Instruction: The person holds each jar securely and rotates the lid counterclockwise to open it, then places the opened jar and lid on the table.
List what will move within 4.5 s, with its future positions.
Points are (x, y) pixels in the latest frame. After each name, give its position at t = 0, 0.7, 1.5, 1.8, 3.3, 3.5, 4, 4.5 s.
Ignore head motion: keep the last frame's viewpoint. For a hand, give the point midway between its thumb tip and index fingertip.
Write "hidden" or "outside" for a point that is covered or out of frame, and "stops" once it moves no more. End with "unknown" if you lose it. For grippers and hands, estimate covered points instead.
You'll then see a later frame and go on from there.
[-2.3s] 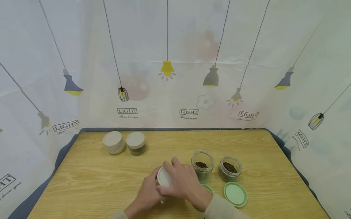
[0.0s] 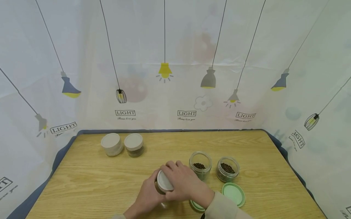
right hand: (164, 176) (160, 171) (161, 174) (161, 175) (161, 177) (159, 176) (158, 170) (162, 173)

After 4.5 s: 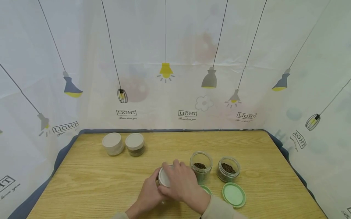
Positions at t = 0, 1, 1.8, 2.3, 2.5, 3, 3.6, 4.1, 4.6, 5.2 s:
clear jar of coffee beans: (160, 184) (160, 187) (159, 184) (160, 187) (160, 187) (161, 187) (164, 185) (164, 180) (164, 175) (161, 172)
white jar lid: (165, 177) (165, 180) (165, 176) (166, 179) (166, 179) (166, 176) (168, 172) (175, 175) (182, 181) (182, 191)
left hand: (171, 175) (172, 174) (172, 175) (171, 177) (172, 176) (172, 176) (172, 175) (172, 174) (169, 171) (164, 168)
right hand: (163, 172) (158, 175) (163, 173) (163, 176) (163, 176) (163, 173) (164, 169) (171, 171) (178, 176) (177, 187)

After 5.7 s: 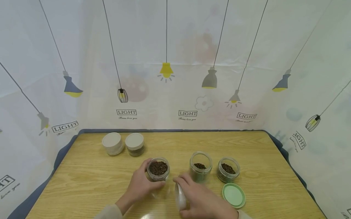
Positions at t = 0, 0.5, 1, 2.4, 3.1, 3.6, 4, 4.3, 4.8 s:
clear jar of coffee beans: (158, 171) (157, 171) (158, 170) (163, 171) (171, 171) (177, 174) stops
white jar lid: (180, 196) (175, 199) (174, 201) (174, 201) (177, 203) stops
left hand: (161, 167) (161, 167) (161, 166) (163, 166) (171, 167) (177, 170) (177, 171) (175, 169) (161, 167)
right hand: (176, 191) (172, 193) (172, 195) (174, 195) (182, 189) (185, 188) (184, 189) (183, 189) (178, 185)

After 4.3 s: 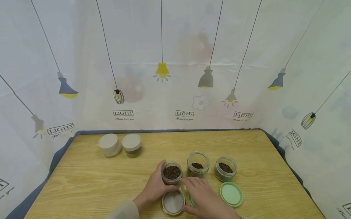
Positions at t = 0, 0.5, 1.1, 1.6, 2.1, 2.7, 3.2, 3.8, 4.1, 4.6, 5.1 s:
clear jar of coffee beans: (133, 151) (133, 151) (133, 151) (133, 151) (133, 151) (133, 151) (132, 151) (135, 153) (141, 163) (146, 174) (142, 178)
white jar lid: (131, 142) (131, 142) (131, 142) (131, 142) (131, 142) (131, 142) (131, 142) (134, 144) (140, 153) (145, 163) (144, 167)
left hand: (173, 169) (159, 167) (138, 156) (131, 153) (134, 146) (136, 144) (136, 144) (140, 145) (144, 153) (149, 163) (149, 165)
right hand: (180, 189) (175, 186) (162, 178) (157, 175) (155, 174) (154, 178) (150, 182) (148, 180) (150, 174) (152, 164) (148, 164)

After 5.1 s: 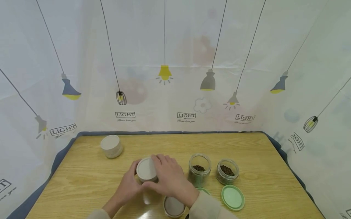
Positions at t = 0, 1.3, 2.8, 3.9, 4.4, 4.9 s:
right hand: (149, 166) (146, 169) (146, 163) (146, 168) (141, 169) (144, 164)

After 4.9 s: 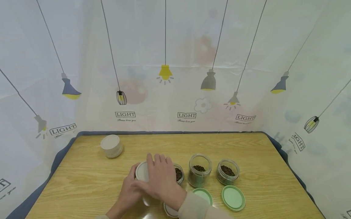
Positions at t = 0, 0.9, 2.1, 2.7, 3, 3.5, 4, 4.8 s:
right hand: (144, 164) (144, 169) (144, 169) (143, 173) (139, 171) (140, 169) (144, 170) (146, 171)

